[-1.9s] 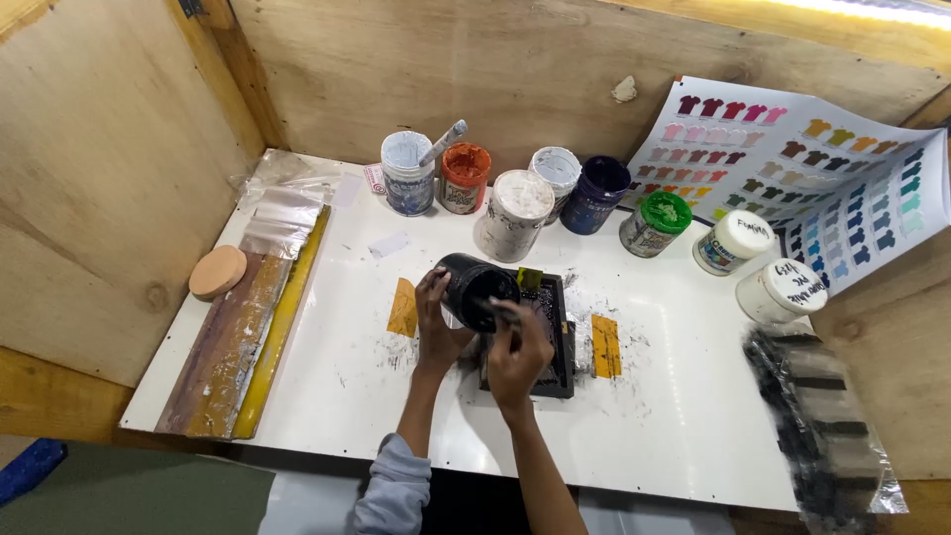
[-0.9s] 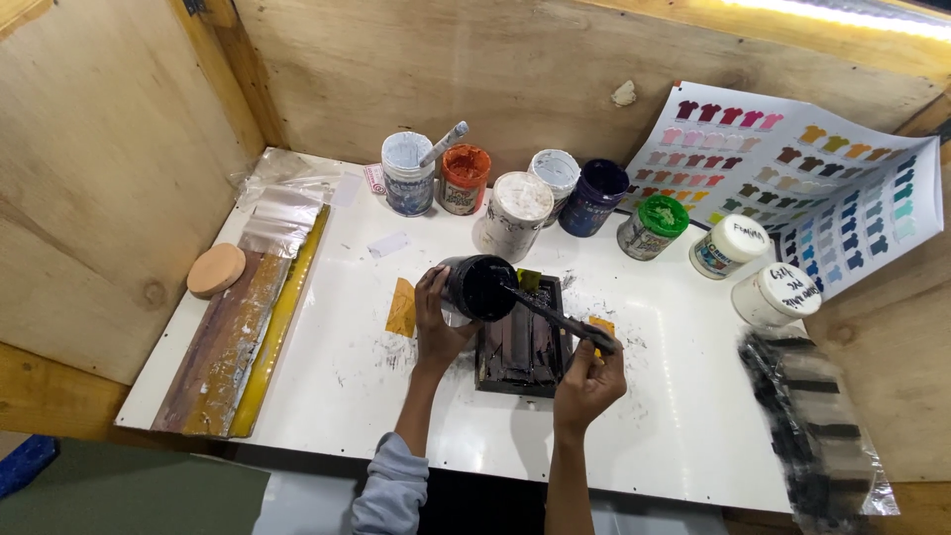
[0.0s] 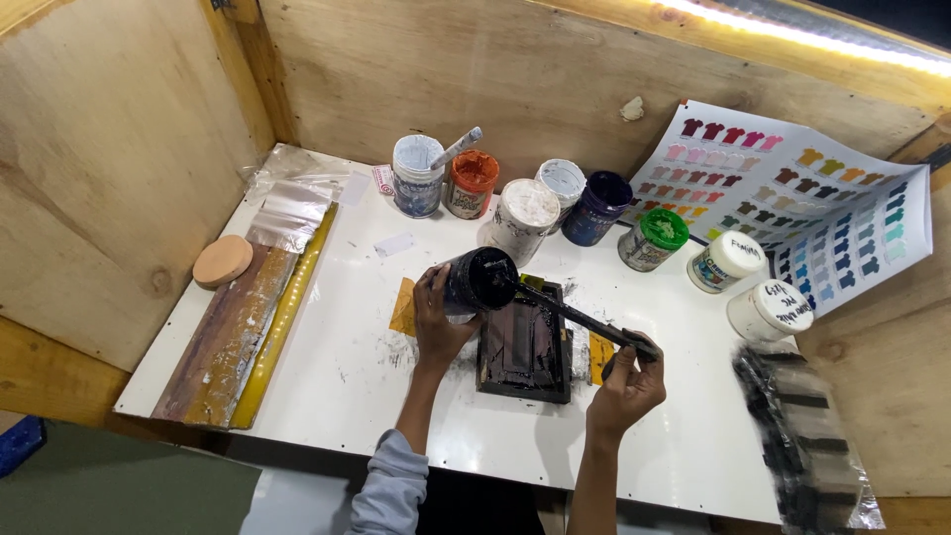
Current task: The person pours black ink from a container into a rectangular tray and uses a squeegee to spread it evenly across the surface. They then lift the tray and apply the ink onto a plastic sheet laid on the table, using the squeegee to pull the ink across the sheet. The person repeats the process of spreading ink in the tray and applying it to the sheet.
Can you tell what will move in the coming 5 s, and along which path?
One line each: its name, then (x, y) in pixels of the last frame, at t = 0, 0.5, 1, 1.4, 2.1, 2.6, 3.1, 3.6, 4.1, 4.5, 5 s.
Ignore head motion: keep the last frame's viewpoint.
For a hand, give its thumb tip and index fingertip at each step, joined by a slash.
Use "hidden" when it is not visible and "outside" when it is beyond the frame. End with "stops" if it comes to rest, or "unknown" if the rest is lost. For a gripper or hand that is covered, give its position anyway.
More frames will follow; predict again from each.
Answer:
black ink jar: (478, 281) (476, 278) (475, 278) (469, 278) (468, 276) (468, 277) (469, 277) (475, 280) (482, 285) (463, 267) (460, 239)
ink-covered black stirring stick: (582, 320) (589, 315) (594, 313) (597, 322) (583, 321) (577, 315) (567, 308) (604, 300) (527, 294) (508, 262) (489, 229)
left hand: (482, 306)/(446, 268) (475, 305)/(441, 266) (476, 305)/(439, 266) (479, 304)/(437, 261) (479, 302)/(436, 260) (478, 303)/(435, 259) (478, 303)/(436, 259) (477, 307)/(442, 264) (479, 311)/(452, 267) (478, 293)/(435, 251) (476, 269)/(434, 230)
right hand: (630, 343)/(631, 337) (644, 343)/(645, 338) (650, 343)/(647, 339) (657, 353)/(655, 352) (632, 338)/(628, 336) (617, 324)/(610, 318) (601, 307)/(594, 303) (654, 316)/(653, 311) (550, 300)/(540, 289) (588, 302)/(612, 272) (619, 323)/(612, 309)

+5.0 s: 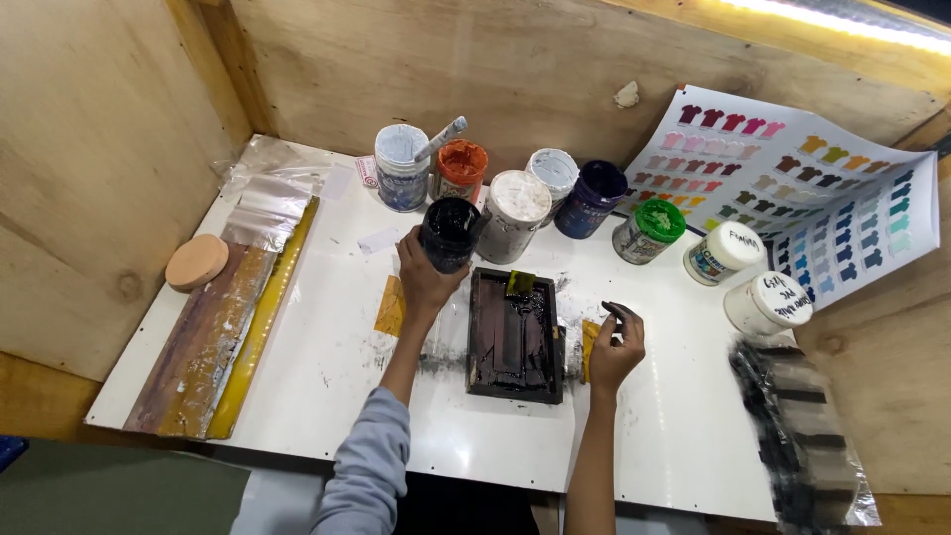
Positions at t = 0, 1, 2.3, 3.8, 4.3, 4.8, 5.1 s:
small yellow squeegee: (520, 284) (525, 286) (520, 298) (517, 359) (524, 291) (516, 322) (513, 355)
left hand: (466, 267)/(421, 226) (545, 394)/(477, 327) (547, 393)/(478, 327) (532, 400)/(480, 330) (541, 400)/(480, 328) (542, 402)/(480, 329) (533, 399)/(481, 328)
right hand: (615, 320)/(607, 306) (540, 285)/(530, 260) (544, 308)/(526, 292) (534, 360)/(522, 353) (529, 290)/(529, 286) (532, 332)/(521, 324) (534, 365)/(519, 355)

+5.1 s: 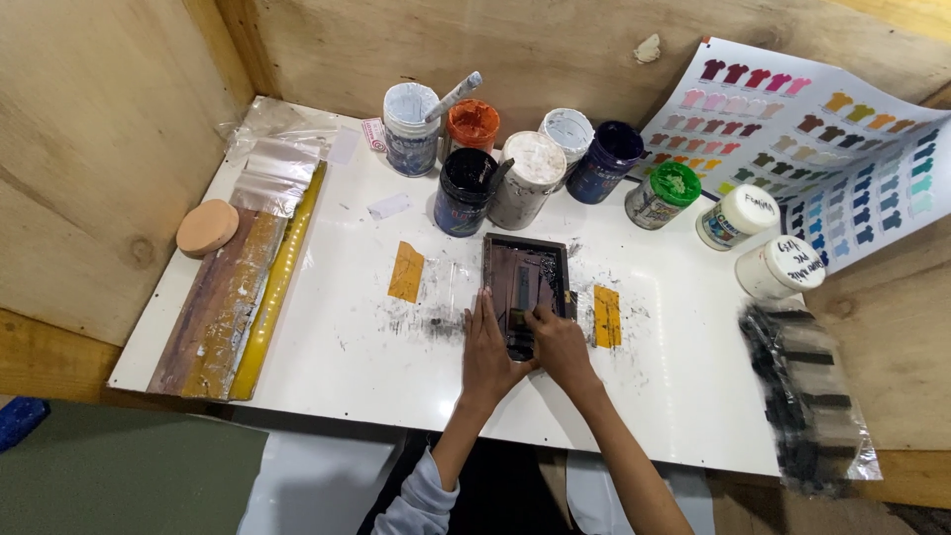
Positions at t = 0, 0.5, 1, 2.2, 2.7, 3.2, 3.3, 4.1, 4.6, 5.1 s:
small yellow squeegee: (520, 318) (541, 278) (531, 273) (548, 281) (531, 285) (521, 307) (532, 281) (517, 325) (538, 328) (537, 331)
left hand: (540, 361)/(489, 292) (545, 361)/(486, 293) (547, 363)/(487, 293) (547, 362)/(486, 294) (545, 363)/(487, 294) (536, 362)/(486, 296) (546, 365)/(486, 294) (538, 362)/(487, 295) (536, 358)/(478, 293) (497, 349)/(461, 294)
right hand: (540, 329)/(525, 319) (549, 284)/(554, 277) (543, 270)/(542, 270) (551, 288)/(561, 287) (539, 288)/(542, 284) (533, 306)/(527, 305) (542, 284)/(542, 281) (538, 327)/(525, 325) (554, 327)/(546, 318) (551, 347)/(543, 329)

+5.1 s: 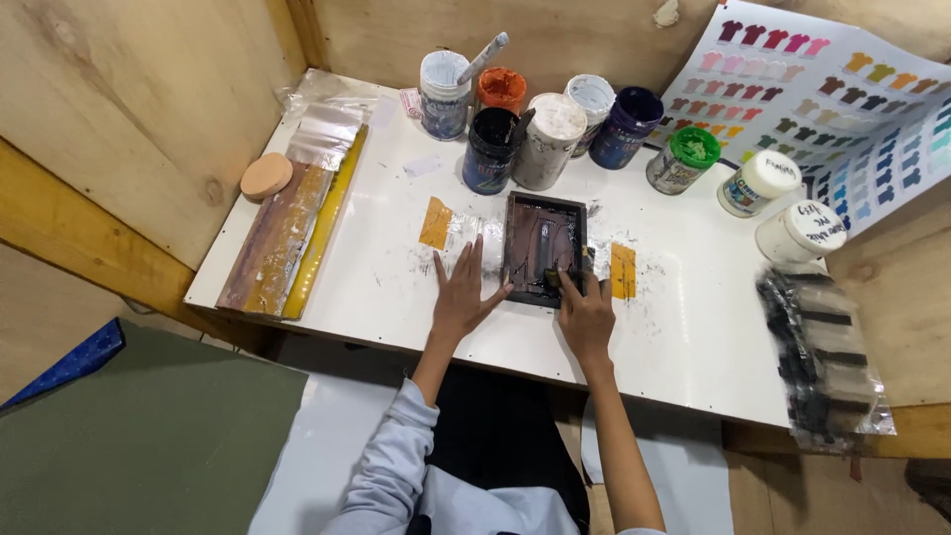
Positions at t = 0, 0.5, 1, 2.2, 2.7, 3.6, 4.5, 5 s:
black rectangular printing screen tray: (544, 248) (544, 249) (544, 250) (571, 237) (578, 248) (483, 246) (397, 248) (471, 259)
small yellow squeegee: (554, 278) (555, 286) (555, 286) (589, 263) (598, 283) (505, 274) (432, 282) (498, 296)
left hand: (515, 286)/(484, 237) (511, 283)/(476, 238) (511, 283)/(473, 238) (498, 274)/(462, 237) (486, 268)/(449, 236) (476, 296)/(450, 275) (394, 325)/(376, 319) (455, 329)/(440, 321)
right hand: (566, 291)/(560, 274) (558, 310)/(568, 296) (567, 309)/(573, 295) (603, 283)/(617, 267) (614, 311)/(627, 296) (525, 297)/(526, 280) (587, 297)/(598, 264) (596, 295)/(602, 278)

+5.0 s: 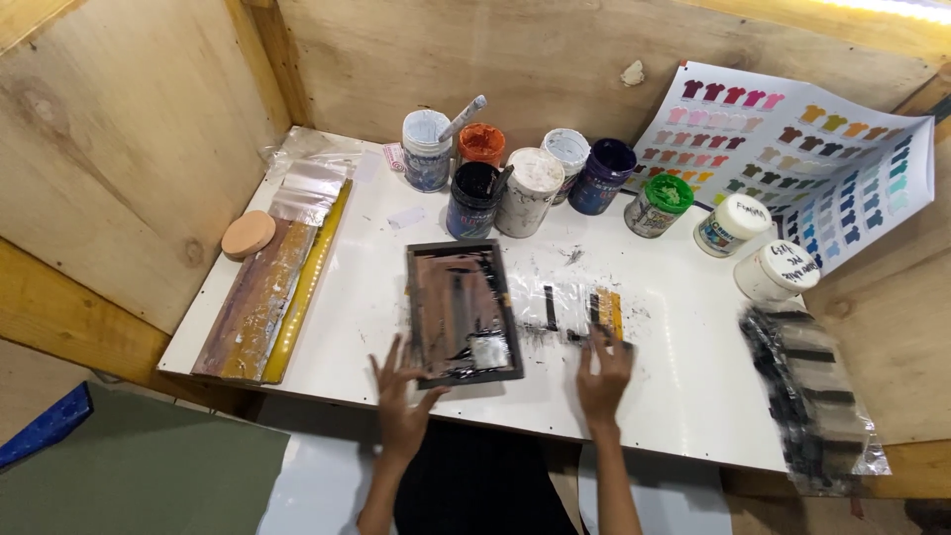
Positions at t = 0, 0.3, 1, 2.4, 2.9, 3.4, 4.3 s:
black rectangular printing screen tray: (461, 314) (500, 296) (504, 295) stops
small yellow squeegee: (489, 351) (521, 332) (522, 328) (518, 330) (534, 342) (532, 340) (536, 313)
left hand: (446, 387)/(430, 379) (490, 349)/(471, 339) stops
right hand: (587, 342)/(592, 325) (531, 345)/(535, 326) (518, 351)/(529, 342) (508, 336)/(534, 336) (535, 345)/(553, 334) (539, 361)/(543, 338) (535, 320)/(541, 310)

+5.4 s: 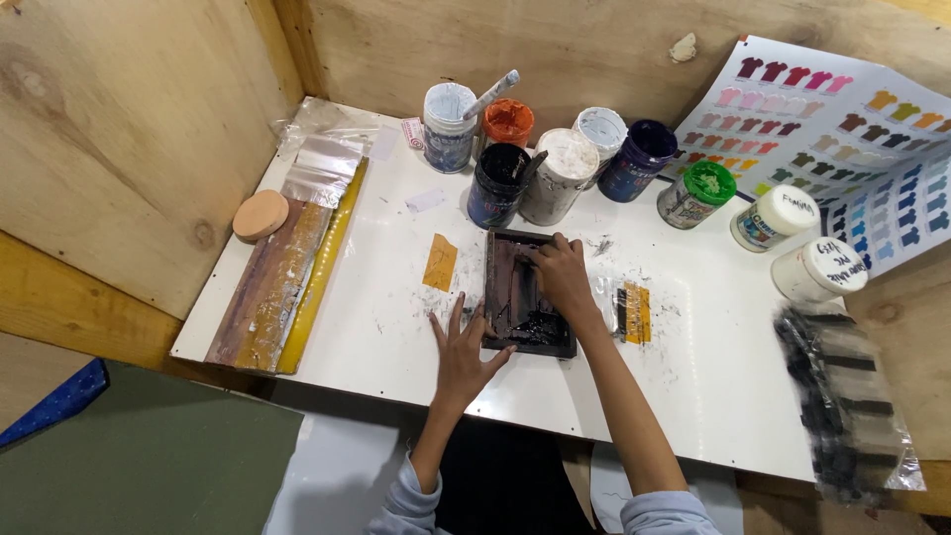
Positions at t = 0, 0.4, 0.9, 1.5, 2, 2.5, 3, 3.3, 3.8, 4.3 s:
small yellow squeegee: (528, 257) (529, 283) (526, 325) (552, 325) (548, 324) (539, 314) (535, 290) (532, 276) (531, 259) (535, 252)
right hand: (535, 266)/(531, 258) (537, 291)/(530, 287) (545, 334)/(533, 326) (555, 330)/(548, 324) (551, 336)/(545, 325) (544, 317)/(542, 306) (538, 293)/(539, 280) (537, 280)/(539, 266) (536, 263)/(538, 252) (540, 250)/(543, 239)

